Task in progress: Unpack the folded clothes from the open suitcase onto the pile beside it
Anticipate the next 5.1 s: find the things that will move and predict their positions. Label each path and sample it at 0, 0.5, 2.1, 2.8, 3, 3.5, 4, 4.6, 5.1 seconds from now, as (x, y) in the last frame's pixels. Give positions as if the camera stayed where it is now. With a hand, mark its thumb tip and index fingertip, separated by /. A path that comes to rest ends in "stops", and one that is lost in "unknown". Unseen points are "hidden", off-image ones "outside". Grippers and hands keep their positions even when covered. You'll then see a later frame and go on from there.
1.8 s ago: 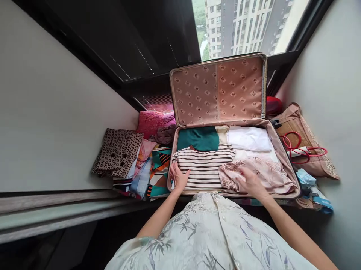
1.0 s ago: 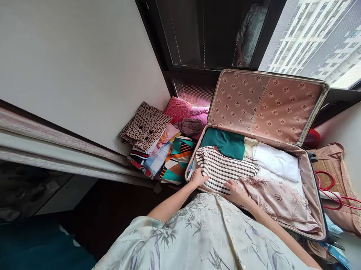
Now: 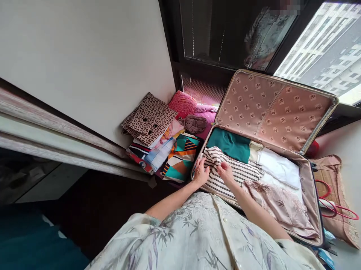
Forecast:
black-and-white striped shirt: (228, 173) (227, 172) (225, 149) (170, 156) (173, 151) stops
pink leaf-print satin garment: (279, 208) (279, 208) (279, 208) (279, 208) (279, 208) (279, 208) (265, 202) (265, 202) (268, 207)
left hand: (209, 168)/(207, 158) (214, 181)/(211, 172) (201, 119)/(204, 118) (151, 170)/(158, 165) (165, 171)/(168, 164) (199, 166)/(202, 164) (212, 179)/(215, 176) (251, 192)/(253, 187) (249, 197)/(253, 198)
right hand: (216, 164)/(218, 168) (225, 176)/(225, 174) (256, 144)/(257, 146) (173, 174)/(171, 166) (188, 174)/(185, 169) (239, 187)/(238, 183) (276, 200)/(276, 188) (283, 210)/(279, 201) (289, 208)/(282, 203)

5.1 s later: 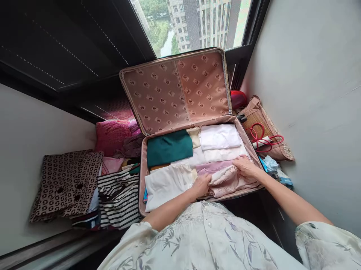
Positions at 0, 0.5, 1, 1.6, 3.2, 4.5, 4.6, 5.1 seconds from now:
pink leaf-print satin garment: (227, 180) (220, 137) (220, 134) (225, 130) (112, 183) (127, 181) stops
bright white folded garment: (220, 137) (220, 137) (220, 137) (223, 147) (97, 208) hidden hidden hidden
left hand: (207, 185)/(210, 183) (200, 139)/(203, 132) (204, 146)/(214, 136) (209, 137)/(213, 134) (77, 231)/(82, 208) (155, 164)/(160, 153) (155, 159)/(161, 149) (165, 164)/(163, 147)
right hand: (240, 170)/(234, 168) (234, 134)/(230, 129) (230, 145)/(223, 134) (234, 137)/(227, 131) (119, 184)/(106, 186) (185, 152)/(181, 147) (185, 152)/(180, 146) (180, 148)/(177, 147)

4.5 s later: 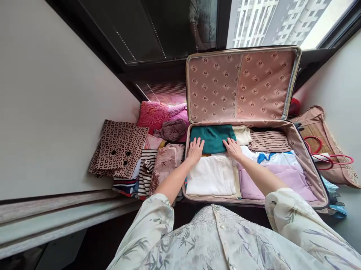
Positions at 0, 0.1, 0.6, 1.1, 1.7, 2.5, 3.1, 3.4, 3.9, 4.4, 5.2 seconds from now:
dark teal folded garment: (213, 139) (212, 139) (213, 137) (212, 135) (211, 139) (220, 146) (223, 138) (223, 137) (221, 134) (221, 125) (215, 177)
cream folded garment: (241, 135) (241, 135) (241, 135) (241, 135) (241, 135) (241, 135) (241, 135) (241, 135) (247, 135) (225, 134) (212, 161)
left hand: (199, 151)/(204, 142) (198, 146)/(204, 138) (205, 154)/(205, 137) (198, 145)/(204, 135) (202, 136)/(203, 127) (204, 151)/(207, 149) (211, 136)/(210, 127) (204, 153)/(213, 139) (207, 138)/(212, 134) (204, 126)/(211, 122) (198, 187)/(203, 182)
right hand: (228, 147)/(223, 141) (228, 146)/(222, 140) (222, 142)/(217, 140) (221, 142)/(216, 138) (221, 130)/(219, 128) (232, 145)/(229, 143) (236, 132)/(231, 124) (234, 151)/(225, 139) (228, 137)/(224, 135) (236, 128)/(232, 126) (226, 193)/(218, 183)

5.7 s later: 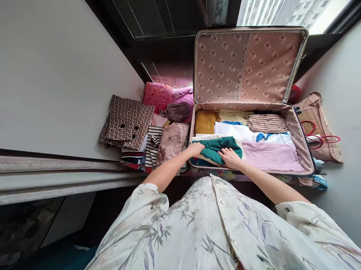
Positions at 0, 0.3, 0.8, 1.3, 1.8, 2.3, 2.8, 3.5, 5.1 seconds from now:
dark teal folded garment: (217, 149) (221, 146) (214, 145) (187, 118) (166, 146) (169, 147) stops
cream folded garment: (214, 137) (212, 153) (216, 153) (192, 132) (152, 135) (152, 142) hidden hidden hidden
white folded cloth: hidden hidden (218, 160) (195, 145) (177, 163) hidden hidden hidden hidden
pale yellow folded garment: hidden hidden hidden (216, 158) (216, 158) (216, 158) (216, 154) (217, 155) (266, 162)
left hand: (199, 154)/(202, 152) (199, 149)/(203, 147) (205, 153)/(207, 145) (172, 132)/(175, 126) (168, 166)/(169, 152) (184, 158)/(186, 151) (207, 158)/(210, 147) (208, 159)/(210, 154) (246, 162)/(251, 160)
right hand: (222, 164)/(218, 153) (222, 157)/(220, 148) (224, 150)/(223, 149) unknown

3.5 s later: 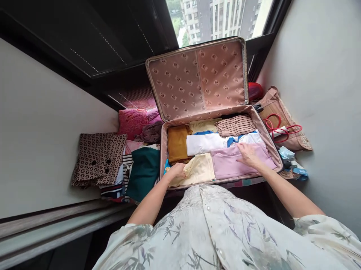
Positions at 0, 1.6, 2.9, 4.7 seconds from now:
pale yellow folded garment: (195, 170) (241, 167) (205, 137) (125, 174)
lilac folded garment: (240, 161) (239, 159) (227, 140) (135, 169)
white folded top: (206, 143) (206, 143) (204, 151) (138, 163)
left hand: (183, 178)/(186, 171) (221, 171)/(226, 168) (196, 140)/(192, 138) (121, 196)/(118, 200)
right hand: (237, 160)/(233, 145) (260, 161)/(253, 158) (215, 154)/(208, 142) (154, 166)/(146, 163)

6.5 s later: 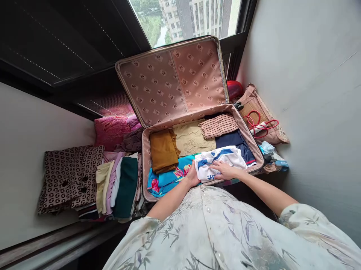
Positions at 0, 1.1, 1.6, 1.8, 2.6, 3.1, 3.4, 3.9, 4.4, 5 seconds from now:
white jersey with blue lettering: (220, 162) (221, 164) (240, 158) (192, 155) (118, 162) (123, 159) (123, 159) (123, 159) hidden hidden
pink-and-brown striped garment: (218, 126) (215, 138) (220, 163) (210, 163) (112, 189) (119, 187) stops
mustard folded garment: (164, 151) (164, 151) (164, 151) (164, 151) (164, 151) (164, 151) (162, 149) (153, 140) (76, 179) (42, 213)
left hand: (202, 160)/(209, 163) (199, 163)/(205, 164) (211, 167)/(210, 166) (201, 164)/(199, 162) (118, 198)/(122, 194) (128, 200)/(128, 199) (130, 208)/(130, 210) (114, 214)/(116, 211) (80, 228)/(82, 225) (73, 237)/(70, 237)
right hand: (216, 172)/(210, 166) (222, 148)/(215, 141) (214, 170)/(210, 163) (222, 157)/(221, 149) (183, 163)/(186, 157) (173, 168)/(166, 156) (168, 167)/(161, 157) (149, 142)/(151, 138) (75, 190)/(70, 182) (55, 237)/(29, 235)

